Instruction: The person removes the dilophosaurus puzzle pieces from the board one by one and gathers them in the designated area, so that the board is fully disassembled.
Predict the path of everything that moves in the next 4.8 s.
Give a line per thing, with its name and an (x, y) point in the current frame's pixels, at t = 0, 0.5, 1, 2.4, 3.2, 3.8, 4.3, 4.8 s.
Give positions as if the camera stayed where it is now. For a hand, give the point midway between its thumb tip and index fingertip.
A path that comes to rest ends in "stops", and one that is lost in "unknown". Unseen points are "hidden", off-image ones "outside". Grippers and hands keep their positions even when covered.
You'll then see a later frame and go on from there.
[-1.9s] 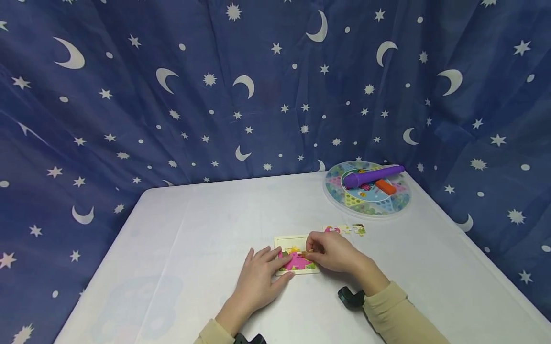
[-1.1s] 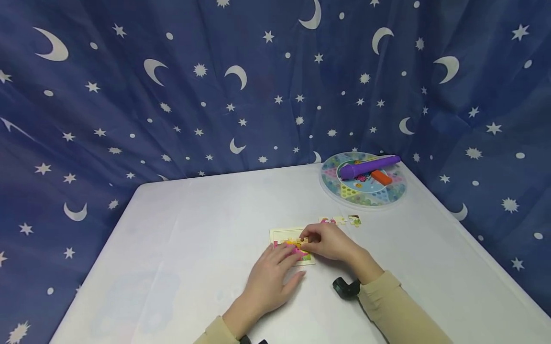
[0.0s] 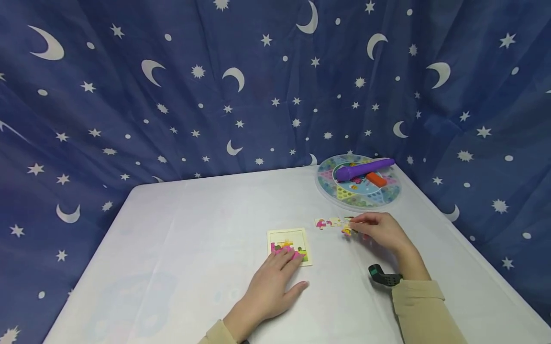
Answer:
yellow and green puzzle piece: (348, 230) (354, 237) stops
pink and yellow puzzle piece: (287, 246) (287, 246) (287, 246) (287, 250) (287, 249) (295, 243) (337, 231) (340, 230)
pink and dark green edge puzzle piece: (275, 247) (275, 247) (275, 247) (275, 247) (275, 247) (285, 243) (329, 233) (330, 232)
right hand: (348, 225) (357, 233) (359, 231) (288, 244) (285, 243) (294, 233) (338, 224) (342, 223)

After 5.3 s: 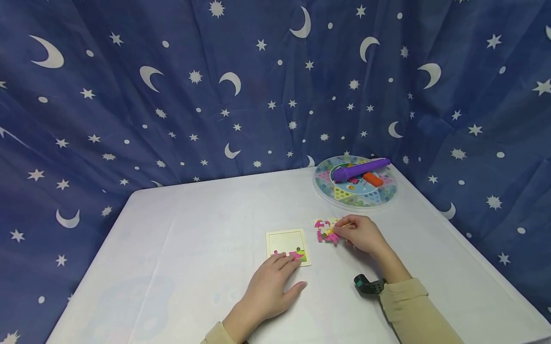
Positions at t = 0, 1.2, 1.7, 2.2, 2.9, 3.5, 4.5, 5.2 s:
pink and yellow puzzle piece: (333, 235) (299, 251) (299, 248) hidden hidden hidden (338, 236) (338, 236)
pink and dark green edge puzzle piece: (323, 236) (287, 253) (286, 250) (276, 241) (284, 249) (319, 239) hidden (322, 236)
green and pink corner puzzle piece: (300, 255) (300, 255) (300, 255) (300, 255) (300, 255) (300, 255) (301, 253) (350, 226)
left hand: (301, 272) (289, 258) (287, 254) (273, 245) (283, 248) (287, 255) (297, 269) (294, 268)
right hand: (334, 228) (303, 246) (303, 245) unknown

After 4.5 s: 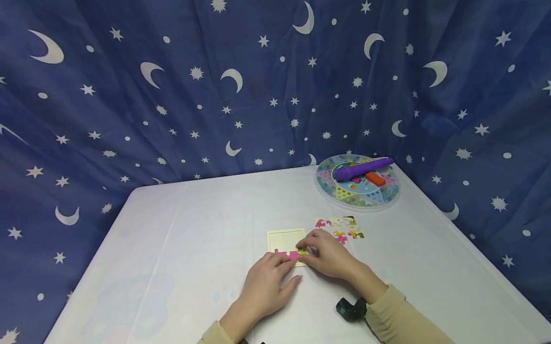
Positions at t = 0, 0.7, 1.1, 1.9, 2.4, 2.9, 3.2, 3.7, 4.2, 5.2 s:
green and pink corner puzzle piece: (302, 253) (352, 227) (364, 250) stops
pink puzzle piece: (291, 255) (291, 255) (291, 255) (291, 257) (290, 258) (291, 252) (305, 241) (339, 219) (340, 219) (342, 237)
left hand: (298, 269) (295, 268) (295, 268) (289, 265) (288, 268) (286, 268) (288, 269) (286, 266) (281, 263) (280, 262)
right hand: (297, 254) (342, 227) (358, 243) (293, 255) (292, 258) (293, 251) (309, 237) (344, 215) (345, 215) (344, 233)

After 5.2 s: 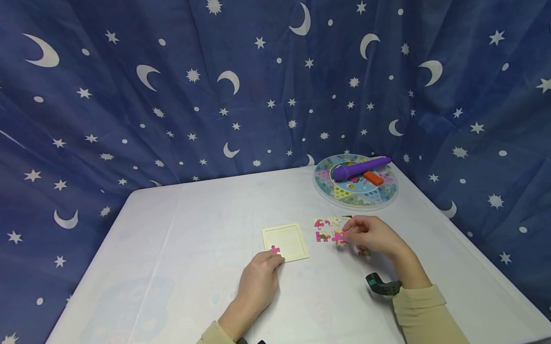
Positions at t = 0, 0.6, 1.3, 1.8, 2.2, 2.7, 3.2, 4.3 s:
pink puzzle piece: (340, 237) (343, 249) (345, 251) (345, 251) (345, 251) (345, 251) (345, 251) hidden
pink and lime corner puzzle piece: (275, 250) (275, 250) (275, 250) (274, 254) (273, 255) (273, 255) (273, 255) (320, 245)
left hand: (279, 263) (279, 263) (273, 256) stops
right hand: (343, 233) (346, 243) (278, 246) (272, 254) (272, 252) (271, 252) (273, 251) (317, 242)

